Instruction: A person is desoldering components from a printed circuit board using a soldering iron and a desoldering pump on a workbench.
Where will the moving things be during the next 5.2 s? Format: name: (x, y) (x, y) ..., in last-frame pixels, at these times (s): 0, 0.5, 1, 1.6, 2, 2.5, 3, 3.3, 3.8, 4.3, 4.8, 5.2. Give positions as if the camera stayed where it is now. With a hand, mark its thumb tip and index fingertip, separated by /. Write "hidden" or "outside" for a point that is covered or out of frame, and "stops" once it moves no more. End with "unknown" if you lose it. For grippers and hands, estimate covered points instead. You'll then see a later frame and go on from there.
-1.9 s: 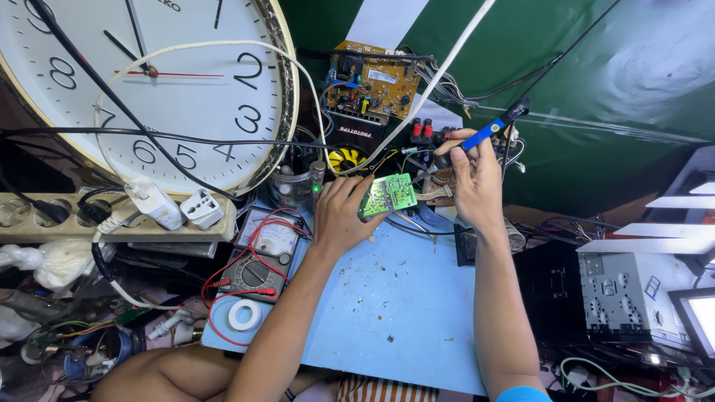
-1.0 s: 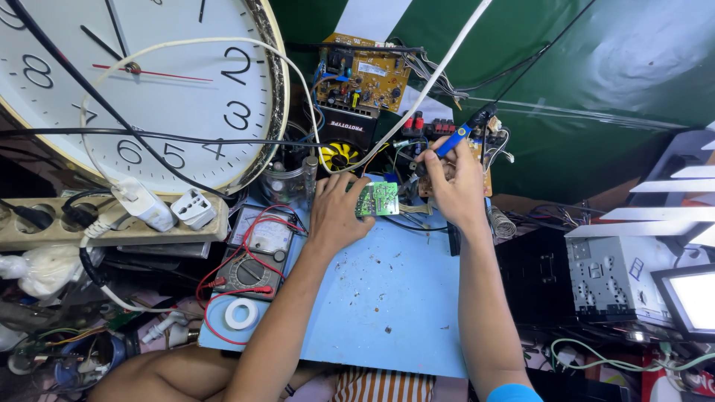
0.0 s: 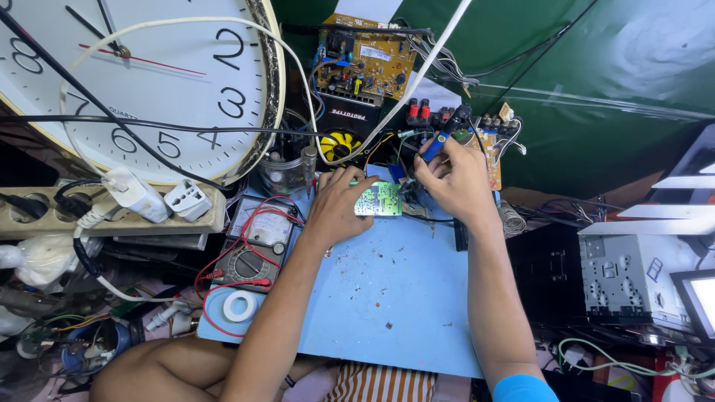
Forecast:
right hand: (417, 159)/(422, 156) (420, 160)/(422, 154) (421, 158)/(422, 152) (414, 162)/(418, 154) (410, 165)/(417, 158) stops

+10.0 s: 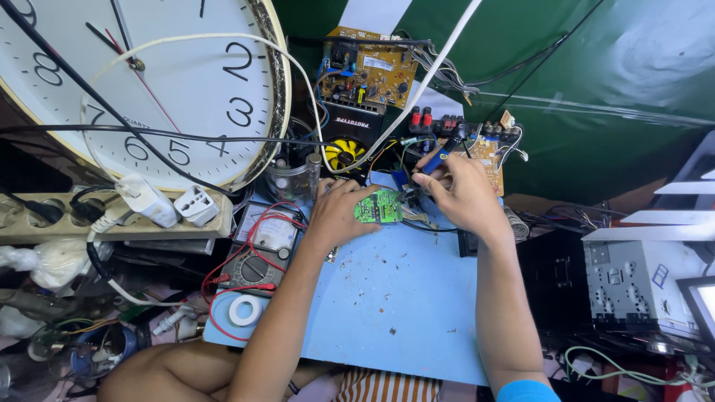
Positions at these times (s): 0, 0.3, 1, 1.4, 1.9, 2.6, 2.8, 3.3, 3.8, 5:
right hand: (418, 177)/(419, 167) (420, 176)/(419, 166) (420, 184)/(431, 181) (412, 182)/(427, 183) (416, 183)/(432, 185) (417, 182)/(420, 173) stops

